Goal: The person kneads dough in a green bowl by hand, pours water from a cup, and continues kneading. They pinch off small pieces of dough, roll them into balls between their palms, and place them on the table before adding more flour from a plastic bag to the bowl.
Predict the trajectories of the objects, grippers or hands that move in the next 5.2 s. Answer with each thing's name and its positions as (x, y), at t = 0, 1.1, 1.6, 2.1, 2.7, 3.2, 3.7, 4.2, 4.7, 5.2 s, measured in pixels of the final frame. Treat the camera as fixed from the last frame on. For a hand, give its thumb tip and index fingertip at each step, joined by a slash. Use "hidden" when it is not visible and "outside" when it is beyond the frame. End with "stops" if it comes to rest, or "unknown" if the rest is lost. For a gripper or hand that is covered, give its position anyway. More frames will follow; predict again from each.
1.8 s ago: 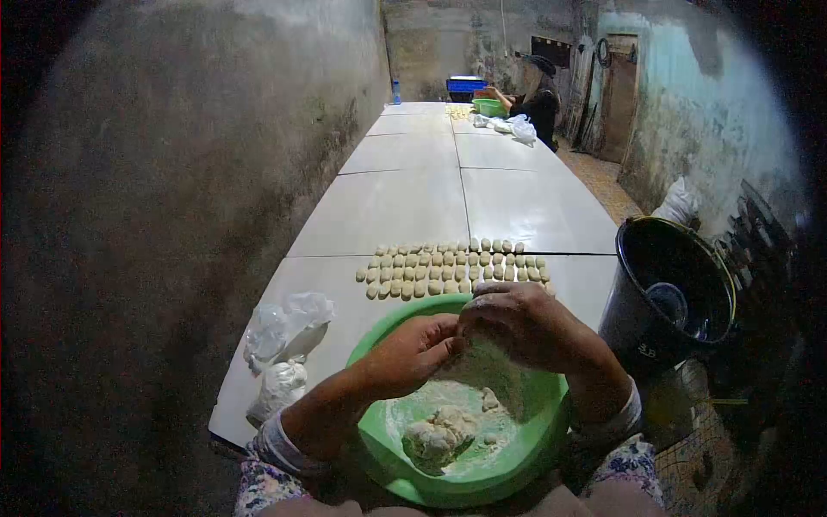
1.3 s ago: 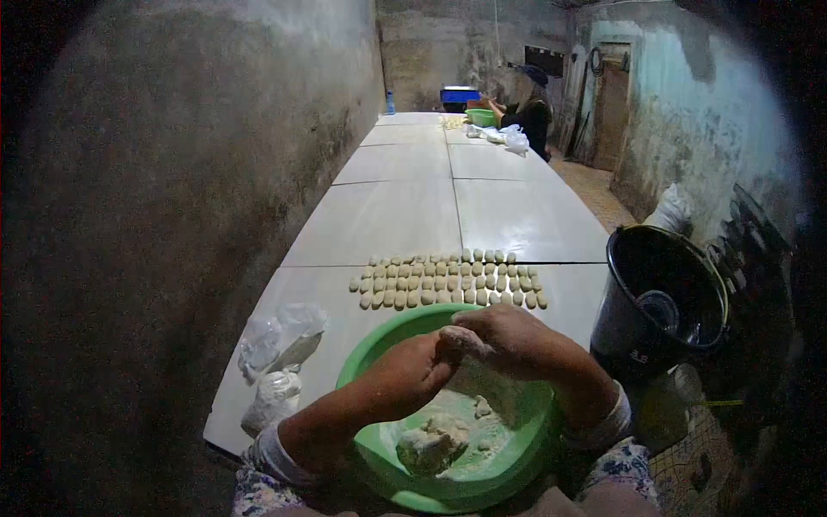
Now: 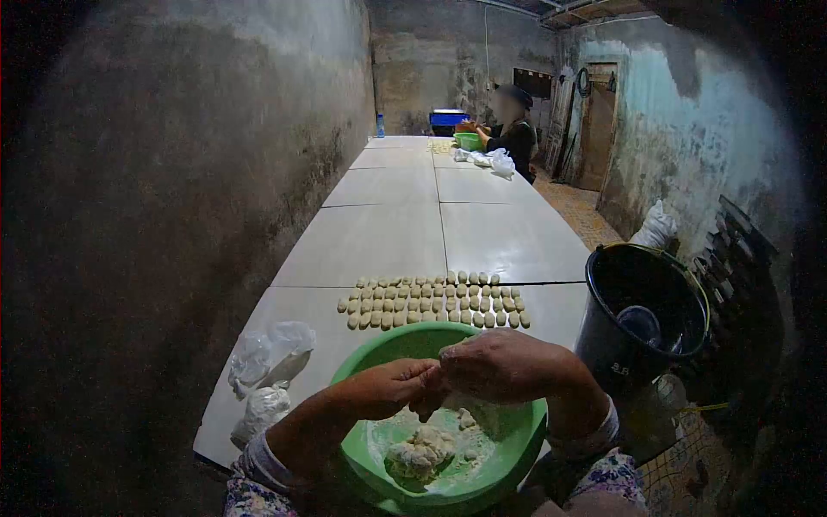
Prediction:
small oval dough piece: hidden hidden hidden (439, 347) (433, 338) (428, 330) (430, 345) (423, 344) (425, 345) (341, 278)
left hand: (440, 367)/(437, 396) (441, 386)/(441, 381) (445, 364)/(436, 383) (441, 359)/(432, 381) (423, 352)/(431, 384) (433, 342)/(446, 344) (435, 352)/(444, 370) (428, 346)/(443, 355) (436, 348)/(441, 349) (336, 280)/(331, 277)
right hand: (449, 378)/(460, 370) (449, 385)/(459, 373) (445, 378)/(458, 369) (454, 329)/(452, 337) (447, 360)/(437, 353) (445, 345)/(431, 275) (454, 357)/(421, 312) (442, 351)/(431, 340) (445, 343)/(440, 340) (491, 342)/(478, 306)

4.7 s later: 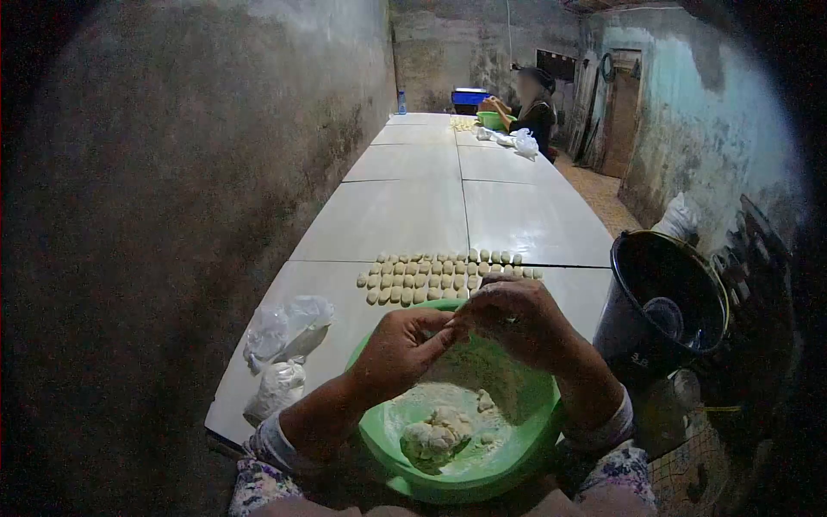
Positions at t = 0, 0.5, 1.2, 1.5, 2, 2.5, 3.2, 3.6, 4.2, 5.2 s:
large lump of dough: (437, 437) (437, 437) (437, 437) (437, 437) (437, 437) (457, 440) (482, 392) (490, 396) (500, 397) (491, 405)
small oval dough piece: (455, 322) (363, 251) (353, 286) (358, 300) (364, 292) stops
small dough piece: hidden hidden hidden hidden hidden hidden (476, 366) (480, 374) (463, 362) (464, 386)
left hand: (463, 326)/(467, 328) (357, 253)/(352, 249) (355, 284)/(353, 272) (360, 298)/(360, 287) (436, 409)/(463, 386) (459, 420)/(469, 414) (459, 370)/(462, 355) (462, 367)/(473, 358) (451, 346)/(455, 344) (466, 389)/(460, 374)
right hand: (472, 321)/(467, 318) (519, 322)/(507, 284) (524, 315)/(516, 281) (523, 315)/(516, 279) (523, 322)/(514, 288) (519, 339)/(492, 306) (473, 393)/(460, 365) (479, 401)/(473, 382) (488, 405)/(484, 384) (496, 402)/(490, 392)

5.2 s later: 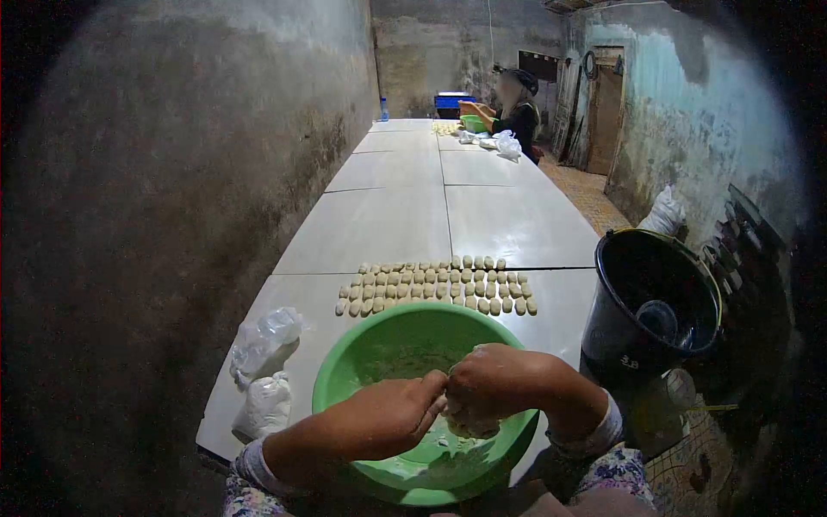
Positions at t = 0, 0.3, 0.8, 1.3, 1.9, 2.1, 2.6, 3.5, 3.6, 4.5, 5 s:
large lump of dough: (470, 419) (472, 420) (461, 421) (469, 416) (456, 419) (457, 418) (437, 450) (452, 445) stops
small dough piece: (443, 399) (444, 406) (430, 384) (440, 383) (428, 379) (418, 363) (384, 341) hidden hidden (412, 334) (431, 341)
left hand: (443, 404)/(437, 388) (439, 409)/(438, 392) (425, 392)/(419, 384) (420, 390)/(429, 369) (424, 383)/(415, 375) (413, 372)/(407, 362) (382, 347)/(385, 330) (435, 331)/(463, 343) (431, 332)/(461, 341) (426, 342)/(440, 348) (417, 337)/(445, 319)
right hand: (477, 414)/(471, 404) (481, 413)/(473, 403) (463, 417)/(472, 408) (467, 403)/(476, 395) (448, 408)/(462, 398) (447, 413)/(460, 401) (443, 450)/(451, 433) (441, 359)/(432, 326) (446, 358)/(437, 326) (443, 361)/(412, 325) (453, 340)/(438, 325)

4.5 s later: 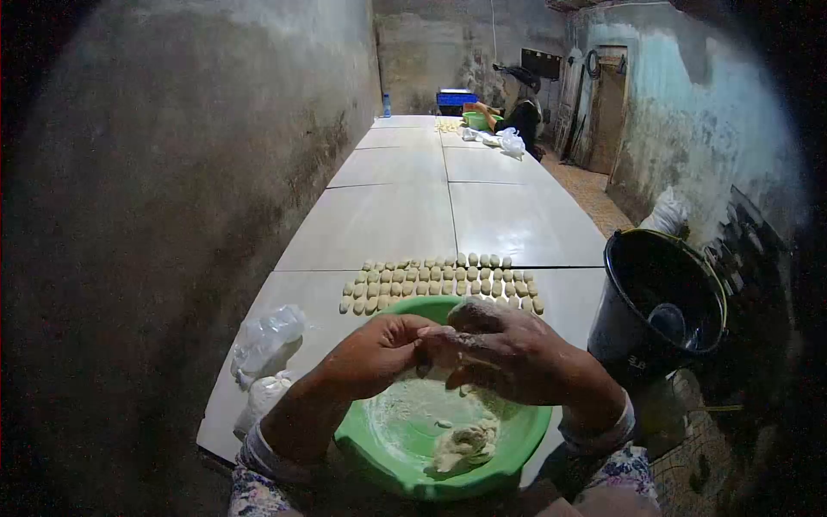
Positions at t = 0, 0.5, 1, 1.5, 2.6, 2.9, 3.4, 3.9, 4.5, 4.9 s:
small dough piece: (425, 335) (445, 341) (433, 336) (445, 327) (500, 309) (514, 303) (483, 322) (451, 341) (454, 337) (445, 337)
left hand: (439, 343)/(452, 348) (433, 338)/(459, 319) (436, 343)/(449, 338) (434, 323)/(446, 334) (451, 342)/(448, 371) (423, 316)/(426, 354) (450, 343)/(462, 327) (455, 350)/(450, 366) (454, 343)/(467, 347) (450, 338)/(457, 358)
right hand: (457, 362)/(427, 326) (467, 341)/(453, 325) (455, 336)/(441, 319) (461, 333)/(452, 306) (463, 325)/(462, 321) (528, 308)/(523, 297) (499, 362)/(494, 349) (471, 362)/(464, 326) (466, 339)/(466, 324) (456, 356)/(458, 331)

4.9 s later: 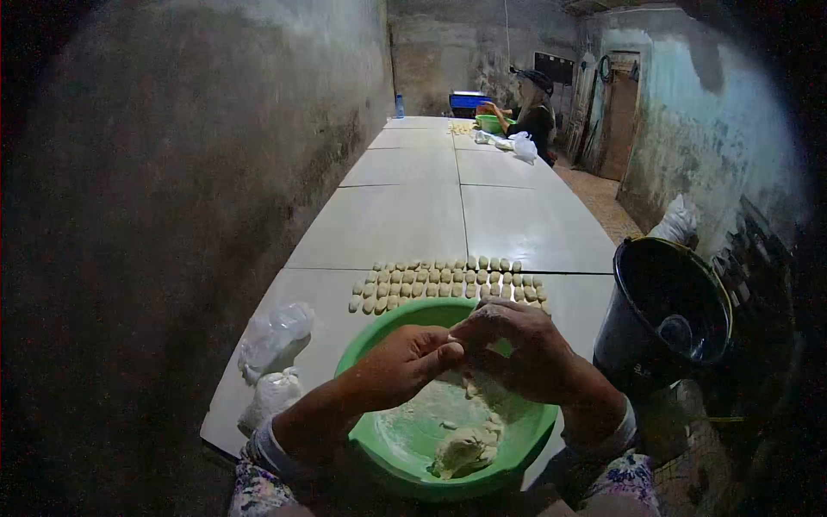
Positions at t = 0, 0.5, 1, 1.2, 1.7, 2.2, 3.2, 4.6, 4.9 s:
small dough piece: (455, 339) (453, 331) (462, 327) (456, 323) (456, 319) (458, 323) hidden hidden hidden
green plastic bowl: (447, 399) (447, 399) (447, 399) (447, 399) (447, 399) (447, 399) (452, 400) (450, 456) (446, 466)
left hand: (460, 340)/(466, 360) (453, 336)/(473, 328) (456, 336)/(465, 323) (458, 331)/(461, 318) (458, 330)/(461, 310) (453, 322)/(462, 325) (428, 322)/(401, 286) (424, 399)/(410, 354) (437, 411)/(441, 392)
right hand: (465, 358)/(468, 333) (465, 336)/(461, 319) (468, 335)/(480, 329) (466, 335)/(462, 321) (469, 327)/(466, 313) (474, 335)/(472, 323) (467, 335)/(459, 323) (457, 429)/(448, 422) (455, 439)/(445, 433)

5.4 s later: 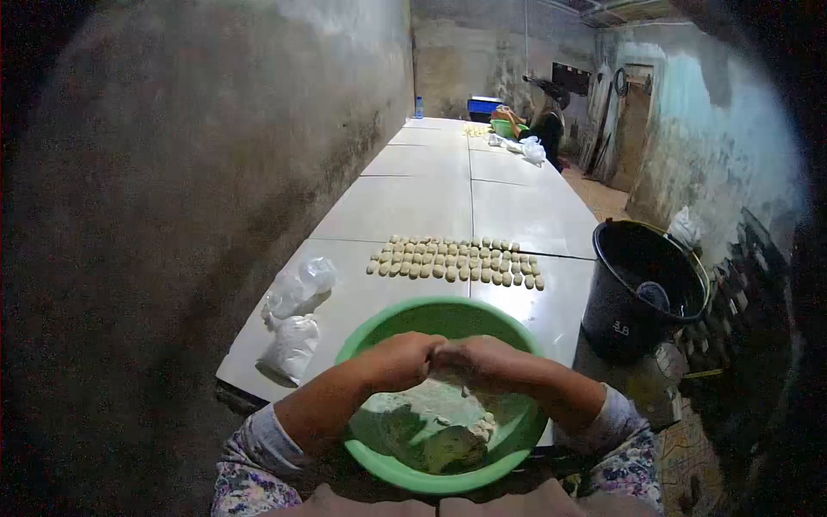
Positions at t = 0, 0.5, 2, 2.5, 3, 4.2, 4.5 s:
left hand: (439, 361)/(444, 352) (434, 340)/(439, 340) (437, 337)/(440, 346) (442, 338)/(444, 353) (439, 328)/(445, 344) (443, 332)/(446, 335) (443, 328)/(444, 334)
right hand: (450, 372)/(436, 365) (453, 345)/(444, 344) (455, 345)/(444, 325) (456, 341)/(449, 327) (462, 341)/(452, 327) (457, 331)/(452, 318) (455, 332)/(451, 322)

